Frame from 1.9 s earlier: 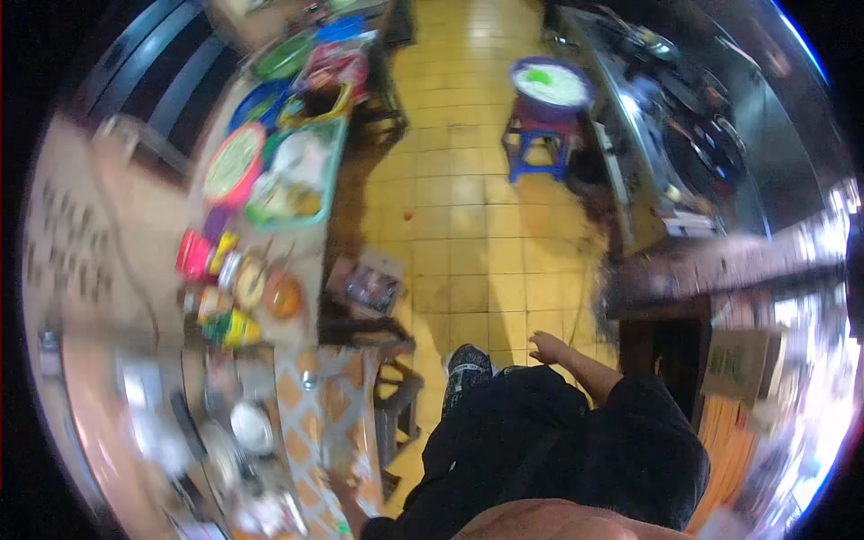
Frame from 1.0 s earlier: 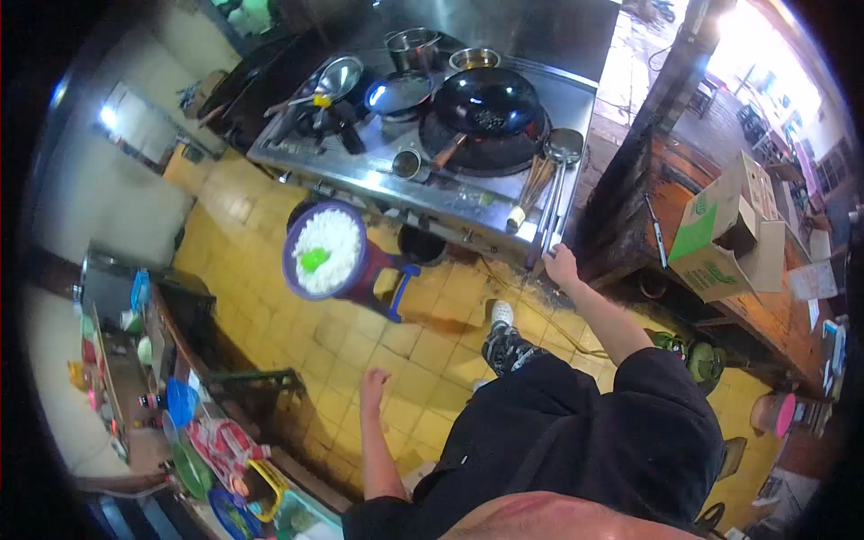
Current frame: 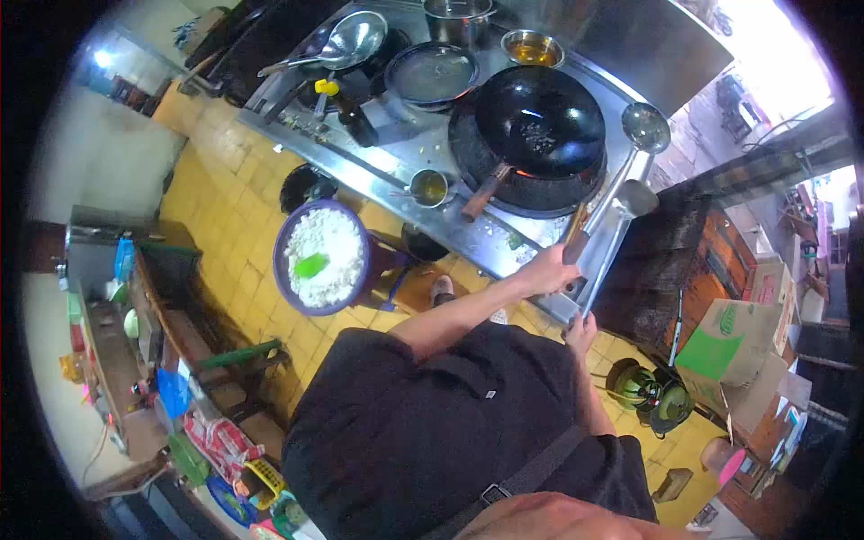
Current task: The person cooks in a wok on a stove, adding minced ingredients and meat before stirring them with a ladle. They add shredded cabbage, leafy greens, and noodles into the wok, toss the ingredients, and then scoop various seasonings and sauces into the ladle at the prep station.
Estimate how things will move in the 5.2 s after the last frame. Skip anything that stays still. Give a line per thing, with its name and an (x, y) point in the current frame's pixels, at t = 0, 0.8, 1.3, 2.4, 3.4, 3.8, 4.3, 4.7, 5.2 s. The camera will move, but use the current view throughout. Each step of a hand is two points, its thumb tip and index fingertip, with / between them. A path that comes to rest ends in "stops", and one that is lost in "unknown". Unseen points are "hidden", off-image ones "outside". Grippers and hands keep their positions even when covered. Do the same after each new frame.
long steel ladle with wooden grip: (614, 184) (553, 152) (564, 95) (533, 73) (512, 150) (537, 61) (561, 168) (510, 148) (555, 63)
long steel wok spatula: (612, 248) (583, 236) stops
left hand: (578, 274)/(575, 269) (498, 220)/(495, 216) (407, 259)/(402, 262) (373, 327)/(377, 327) (371, 303)/(370, 309) (379, 325)/(380, 333) (366, 318)/(369, 325) (351, 319)/(356, 323) (382, 354)/(382, 356)
right hand: (577, 311)/(576, 309) (490, 193)/(494, 190) (540, 156)/(555, 149) (516, 99)/(516, 103) (523, 194)/(510, 185) (512, 106)/(518, 96) (528, 219)/(537, 203) (517, 199)/(502, 190) (532, 115)/(546, 95)

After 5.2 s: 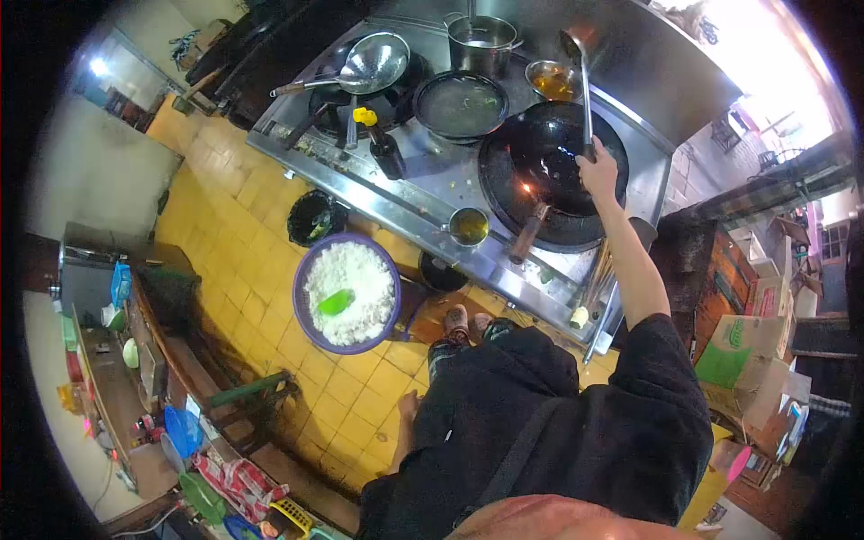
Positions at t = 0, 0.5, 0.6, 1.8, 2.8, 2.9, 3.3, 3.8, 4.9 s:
long steel ladle with wooden grip: (586, 101) (594, 216) (579, 219) hidden hidden hidden hidden hidden hidden
left hand: (417, 390)/(415, 391) (438, 378)/(440, 381) (437, 375)/(439, 380) (446, 457)/(450, 453) outside outside (498, 522)/(500, 517) outside (499, 538)/(501, 532)
right hand: (581, 162)/(591, 141) (587, 284)/(597, 261) (587, 285)/(593, 264) (559, 221)/(551, 223) outside outside outside outside outside

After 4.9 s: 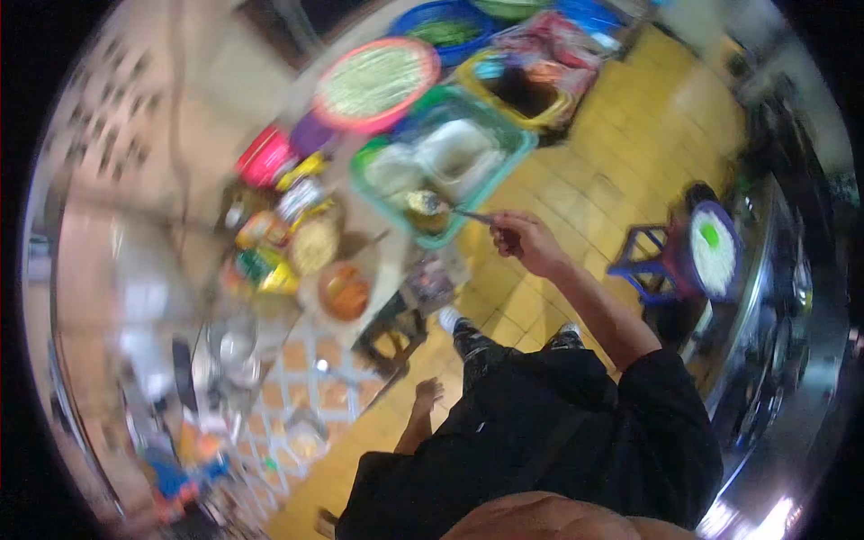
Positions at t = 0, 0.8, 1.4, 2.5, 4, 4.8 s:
small metal spoon: (456, 211) (757, 419) (722, 272) (331, 242) hidden hidden
spoonful of minced garlic: (424, 202) (761, 415) hidden hidden hidden hidden
red and white checked cloth: (553, 57) (553, 57) (553, 57) (553, 57) (549, 32) (549, 38)
left hand: (431, 377)/(438, 379) (635, 316)/(627, 314) (639, 293)/(634, 292) (332, 255)/(338, 251) (560, 4)/(563, 8) (558, 11)/(559, 14)
right hand: (502, 220)/(494, 223) (751, 423)/(749, 424) (718, 300)/(713, 300) (574, 159)/(569, 161) (555, 56)/(552, 55) (552, 50)/(552, 50)

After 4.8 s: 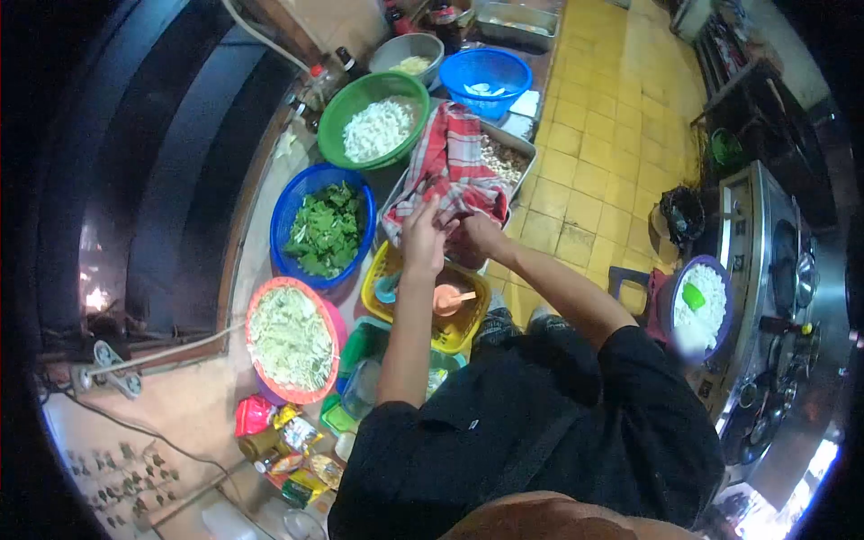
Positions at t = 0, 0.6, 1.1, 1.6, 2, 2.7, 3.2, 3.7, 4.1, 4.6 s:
long steel ladle with wooden grip: (763, 413) (763, 413) (763, 413) (763, 413) (764, 413) (744, 464) (748, 454) stops
small steel mug: (747, 395) (747, 395) (747, 395) (747, 395) (747, 395) (748, 394) (753, 397) (790, 432) (803, 447) (772, 415)
red and white checked cloth: (448, 169) (451, 188) stops
handful of meat pieces: hidden (605, 333) (717, 444) (749, 435) (759, 430) stops
left hand: (434, 198)/(439, 195) (498, 268)/(510, 264) (612, 337)/(613, 342) (755, 372)/(749, 371) (771, 398)/(768, 390) (751, 395)/(759, 381) (759, 398)/(761, 390) (788, 430)/(795, 435) (797, 444)/(799, 453) (770, 416)/(771, 415)
right hand: (451, 243)/(452, 232) (635, 335)/(628, 331) (736, 455)/(734, 454) (765, 464)/(767, 448) (771, 419)/(768, 418) (740, 481)/(737, 484) (734, 484)/(739, 482) stops

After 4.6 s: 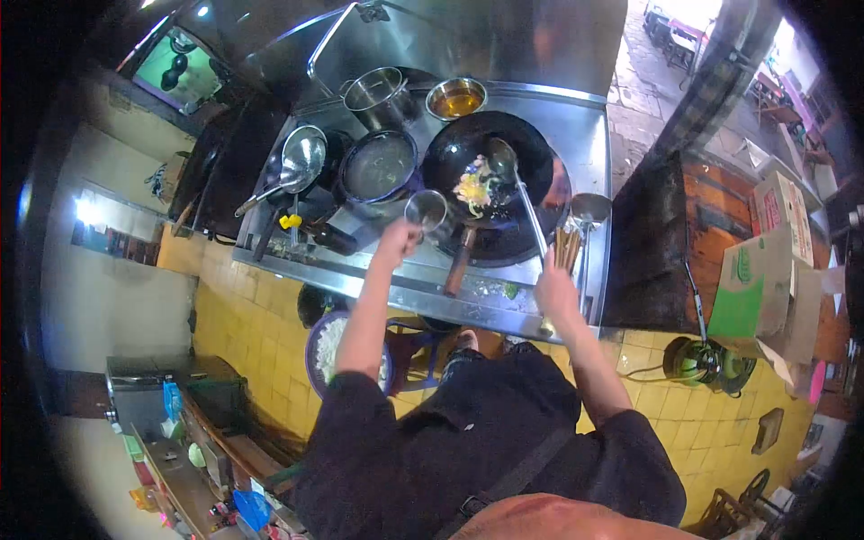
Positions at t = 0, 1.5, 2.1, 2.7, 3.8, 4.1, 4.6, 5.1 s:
left hand: (418, 229)/(415, 229) outside (486, 528)/(486, 527) outside outside outside outside outside
right hand: (544, 281)/(555, 256) (326, 454)/(314, 445) outside outside outside outside outside outside

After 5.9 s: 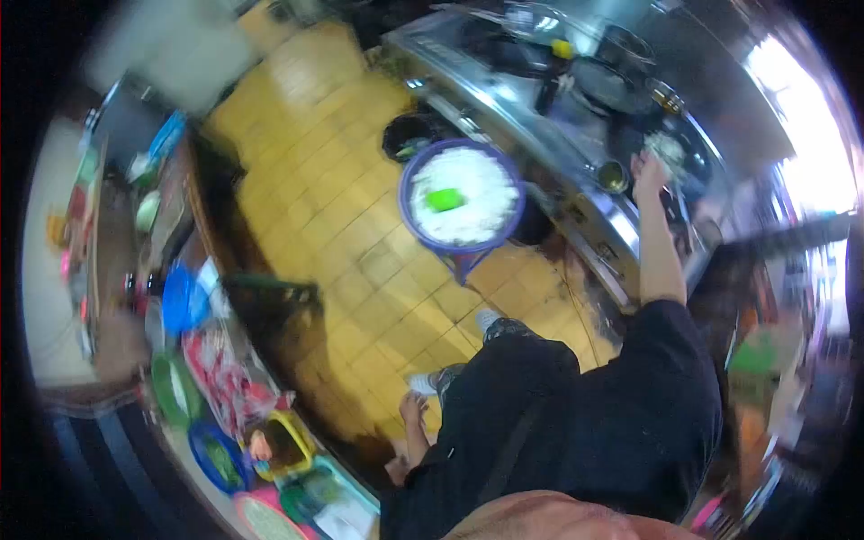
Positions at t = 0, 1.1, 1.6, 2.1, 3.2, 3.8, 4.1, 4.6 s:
long steel ladle with wooden grip: hidden hidden hidden hidden hidden (691, 174) (713, 175) (703, 179)
small steel mug: (612, 177) (612, 177) (612, 177) (612, 177) (612, 177) (612, 177) (612, 177) (601, 159)
handful of leafy greens: hidden hidden (213, 467) (191, 459) (690, 131) (685, 140) stops
left hand: (412, 391)/(414, 390) (433, 468)/(434, 460) (402, 465)/(404, 459) (410, 478)/(413, 472) (458, 331)/(456, 328) (542, 217)/(537, 215) (594, 161)/(588, 150) (593, 148)/(585, 147)
right hand: (647, 154)/(642, 151) (227, 474)/(210, 473) (215, 464)/(213, 468) (192, 458)/(186, 452) (688, 146)/(695, 136) (693, 204)/(690, 209) (723, 212)/(723, 215) (710, 213)/(710, 217)

